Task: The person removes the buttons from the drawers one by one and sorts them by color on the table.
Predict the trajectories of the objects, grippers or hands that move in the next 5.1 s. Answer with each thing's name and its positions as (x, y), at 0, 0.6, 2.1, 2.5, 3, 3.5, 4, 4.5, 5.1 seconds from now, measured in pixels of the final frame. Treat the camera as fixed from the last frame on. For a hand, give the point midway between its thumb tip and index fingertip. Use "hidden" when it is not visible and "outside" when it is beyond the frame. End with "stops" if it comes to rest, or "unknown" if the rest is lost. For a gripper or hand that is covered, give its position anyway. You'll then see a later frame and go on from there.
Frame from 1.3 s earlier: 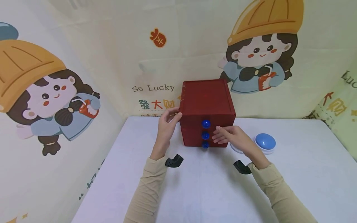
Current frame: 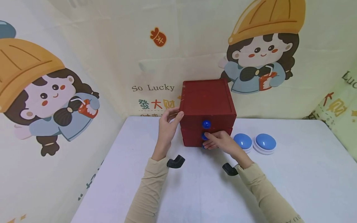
red drawer with blue knob: (206, 134) (206, 135) (208, 142) (208, 144) (208, 148) (206, 149) (211, 151) (209, 153) (209, 155)
right hand: (205, 140) (205, 141) (207, 150) unknown

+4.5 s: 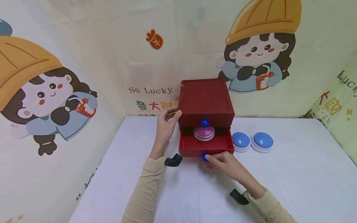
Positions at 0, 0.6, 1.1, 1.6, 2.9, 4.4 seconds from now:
red drawer with blue knob: (206, 145) (206, 147) (207, 148) (206, 148) (207, 151) (208, 153)
right hand: (206, 162) (206, 167) (206, 169) (206, 170) (207, 176) (208, 178)

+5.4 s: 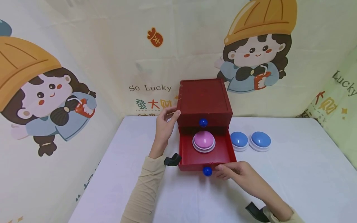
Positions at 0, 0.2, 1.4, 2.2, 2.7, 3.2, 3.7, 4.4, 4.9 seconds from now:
right hand: (217, 171) (218, 171) (223, 150) (213, 141) (210, 140) (208, 141) (208, 141) (207, 139) (204, 140)

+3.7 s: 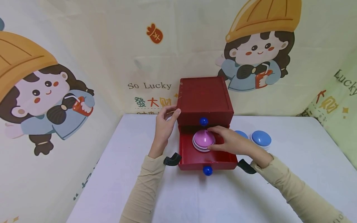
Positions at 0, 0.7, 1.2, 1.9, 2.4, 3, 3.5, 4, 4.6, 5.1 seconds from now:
pink button with white base: (204, 140) (204, 140) (204, 140) (204, 140) (204, 141) (204, 141) (204, 144) (205, 144) (208, 144) (212, 143)

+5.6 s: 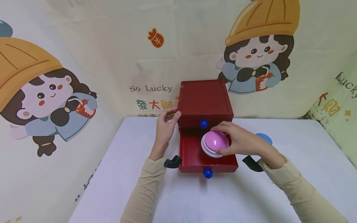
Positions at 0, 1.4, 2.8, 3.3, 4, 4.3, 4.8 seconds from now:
pink button with white base: (215, 143) (233, 139) (249, 144) (248, 150) (247, 155) (246, 157) (246, 160)
right hand: (215, 144) (234, 141) (250, 145) (250, 151) (247, 156) (246, 158) (245, 160)

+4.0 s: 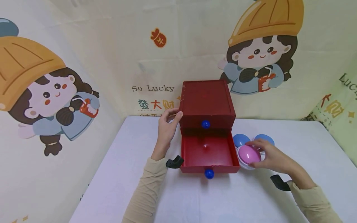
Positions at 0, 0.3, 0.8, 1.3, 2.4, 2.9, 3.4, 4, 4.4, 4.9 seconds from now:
pink button with white base: (249, 156) (248, 158) (248, 160) (247, 164) stops
right hand: (249, 157) (248, 159) (247, 161) (247, 164) (246, 163) (248, 158) (249, 157) (249, 156) (247, 158) (243, 161)

